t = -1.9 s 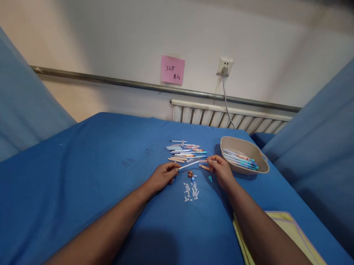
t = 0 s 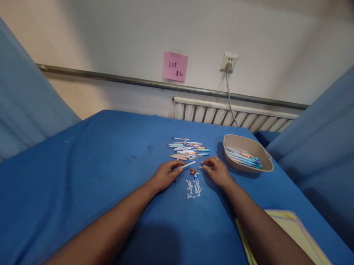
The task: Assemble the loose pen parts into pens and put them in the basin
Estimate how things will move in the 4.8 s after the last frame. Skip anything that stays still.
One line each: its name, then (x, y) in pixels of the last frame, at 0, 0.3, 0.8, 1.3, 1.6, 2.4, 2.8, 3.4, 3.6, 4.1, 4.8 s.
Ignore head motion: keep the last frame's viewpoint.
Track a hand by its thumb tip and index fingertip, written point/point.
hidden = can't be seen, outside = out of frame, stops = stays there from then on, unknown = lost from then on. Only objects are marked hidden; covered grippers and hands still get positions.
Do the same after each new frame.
pale lower pen barrel: (179, 169) (180, 170) (180, 168) (179, 168) (178, 167) (176, 168) (185, 176) (180, 170) (180, 170) (179, 169) (180, 174)
white pen refill: (189, 165) (191, 169) (189, 170) (187, 172) (188, 170) (190, 169) (193, 173) (185, 162) (184, 162) (183, 161) (195, 166)
left hand: (184, 169)/(187, 167) (187, 173)/(185, 170) (187, 171)/(184, 169) (187, 172)/(186, 169) (186, 170)/(185, 166) (186, 169)/(187, 168) (191, 177)/(192, 175) (186, 168)/(185, 167) (184, 166)/(184, 164) (182, 164)/(185, 164) (187, 171)/(186, 170)
right hand: (204, 165)/(204, 164) (198, 168)/(196, 170) (195, 171)/(195, 175) (193, 173)/(194, 179) (194, 171)/(195, 176) (197, 166)/(197, 175) (196, 167)/(199, 177) (213, 154)/(212, 161) (210, 158)/(211, 162) (209, 161)/(207, 159) (205, 159)/(201, 163)

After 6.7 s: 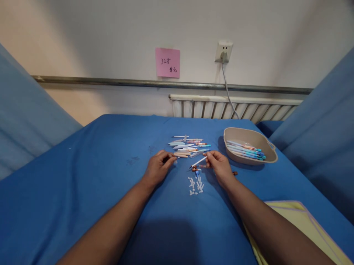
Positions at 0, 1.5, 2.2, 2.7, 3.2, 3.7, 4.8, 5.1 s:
white pen refill: (199, 162) (200, 159) (200, 157) (191, 164) (191, 165) (196, 164) (186, 154) (186, 154)
peach lower pen barrel: (180, 156) (178, 162) (180, 163) (180, 166) (180, 166) (188, 168) (181, 160) (181, 160)
light blue upper pen barrel: hidden hidden hidden hidden hidden (202, 150) (207, 153) (209, 155)
left hand: (177, 159)/(176, 162) (180, 162)/(178, 162) (183, 164)/(181, 163) (185, 167)/(183, 164) (186, 169)/(184, 167) (190, 172)/(191, 169) (183, 163)/(184, 162) (184, 163)/(184, 162)
right hand: (207, 152)/(204, 156) (209, 152)/(207, 155) (212, 152)/(208, 154) (199, 162)/(196, 164) (196, 164)/(194, 170) (196, 162)/(195, 165) (206, 155)/(206, 154) (211, 159)/(209, 157)

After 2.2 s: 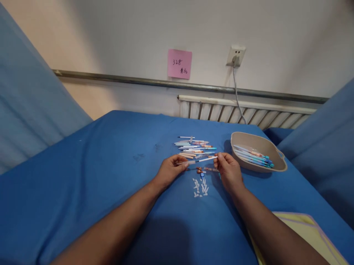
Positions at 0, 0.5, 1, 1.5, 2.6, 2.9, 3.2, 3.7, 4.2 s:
white pen refill: (207, 159) (198, 165) (197, 166) (203, 165) (193, 154) (193, 155) (199, 160) (205, 167) hidden
peach lower pen barrel: (187, 163) (187, 166) (187, 166) (194, 169) (188, 160) (188, 160) (190, 165) (194, 169) (196, 172)
light blue upper pen barrel: hidden hidden hidden (210, 152) (213, 155) (215, 157) (219, 160) (216, 166) (210, 170)
left hand: (190, 164)/(187, 163) (191, 168)/(190, 165) (193, 169)/(191, 167) (196, 173)/(198, 170) (190, 163)/(190, 163) (190, 163)/(190, 163) (193, 168)/(193, 166) (197, 174)/(198, 172) (198, 174)/(198, 174)
right hand: (220, 154)/(216, 156) (206, 164)/(203, 165) (204, 165)/(201, 171) (203, 164)/(201, 166) (212, 157)/(212, 156) (217, 162)/(215, 159) (222, 161)/(219, 162) (213, 166)/(212, 166) (209, 172)/(207, 170)

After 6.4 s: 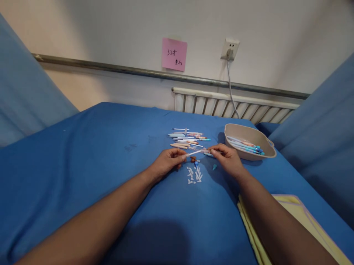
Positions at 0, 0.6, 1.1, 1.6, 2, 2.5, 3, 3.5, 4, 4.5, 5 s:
peach lower pen barrel: (183, 156) (185, 160) (185, 161) (183, 159) (184, 160) (183, 160) (182, 160) (182, 160) (183, 162) stops
pink printed upper pen barrel: (208, 150) (197, 159) (197, 160) (198, 159) (198, 161) (198, 160) (198, 160) (197, 161) (195, 163) stops
left hand: (188, 157)/(188, 157) (190, 161)/(192, 161) (190, 162)/(192, 163) (190, 162)/(191, 159) (190, 161)/(190, 163) (189, 162)/(187, 163) (190, 161)/(188, 163) (189, 162)/(187, 164) stops
right hand: (212, 152)/(208, 152) (204, 158)/(199, 158) (203, 160)/(198, 159) (202, 161)/(198, 159) (200, 162)/(197, 161) (200, 163)/(197, 161) (199, 163)/(196, 160) (198, 163)/(196, 162) (197, 164)/(197, 166) (196, 165)/(196, 168) (195, 167)/(195, 165)

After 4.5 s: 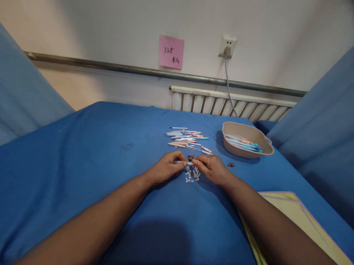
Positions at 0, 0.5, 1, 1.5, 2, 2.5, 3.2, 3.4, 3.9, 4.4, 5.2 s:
peach lower pen barrel: (181, 163) (180, 162) (181, 161) (180, 159) (182, 160) (182, 152) (182, 158) (192, 143) (234, 134) hidden hidden
pink printed upper pen barrel: (192, 163) (192, 163) (194, 162) (194, 161) (192, 161) (197, 153) (193, 160) (203, 145) (243, 137) hidden hidden
left hand: (189, 164)/(186, 165) (187, 162)/(185, 165) (188, 161)/(185, 164) (187, 161)/(187, 162) (189, 162)/(187, 160) (183, 152)/(181, 153) (189, 159)/(186, 162) (185, 151)/(185, 149) (179, 148)/(178, 147) (175, 149)/(176, 147) (175, 150)/(177, 148)
right hand: (194, 163)/(194, 167) (193, 166)/(193, 164) (192, 165)/(192, 159) (193, 165)/(193, 158) (191, 163)/(193, 163) (209, 143)/(202, 148) (189, 164)/(187, 162) (209, 147)/(206, 147) (241, 138)/(242, 139) (204, 145)/(202, 145) (204, 157)/(201, 153)

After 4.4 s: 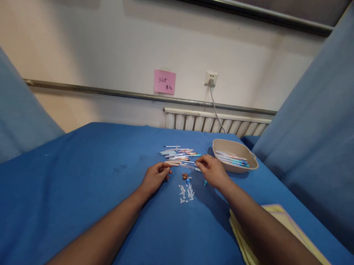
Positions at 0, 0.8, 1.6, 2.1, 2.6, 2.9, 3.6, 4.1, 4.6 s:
peach lower pen barrel: (172, 165) (173, 168) (169, 166) (163, 163) (163, 164) (168, 171) (170, 174) (174, 170) (174, 172)
white pen refill: (189, 162) (189, 162) (189, 162) (185, 158) (191, 163) (190, 165) (193, 165) (196, 166) (195, 169)
left hand: (172, 169)/(172, 167) (171, 170)/(173, 168) (172, 167)/(173, 167) (167, 162)/(166, 162) (168, 162)/(170, 162) (171, 167)/(175, 168) (173, 170)/(173, 171) (176, 171)/(174, 171) (179, 173)/(177, 173)
right hand: (199, 163)/(197, 164) (199, 175)/(196, 171) (200, 170)/(197, 167) (193, 163)/(189, 161) (197, 169)/(197, 171) (197, 168)/(197, 173) (201, 166)/(201, 169) stops

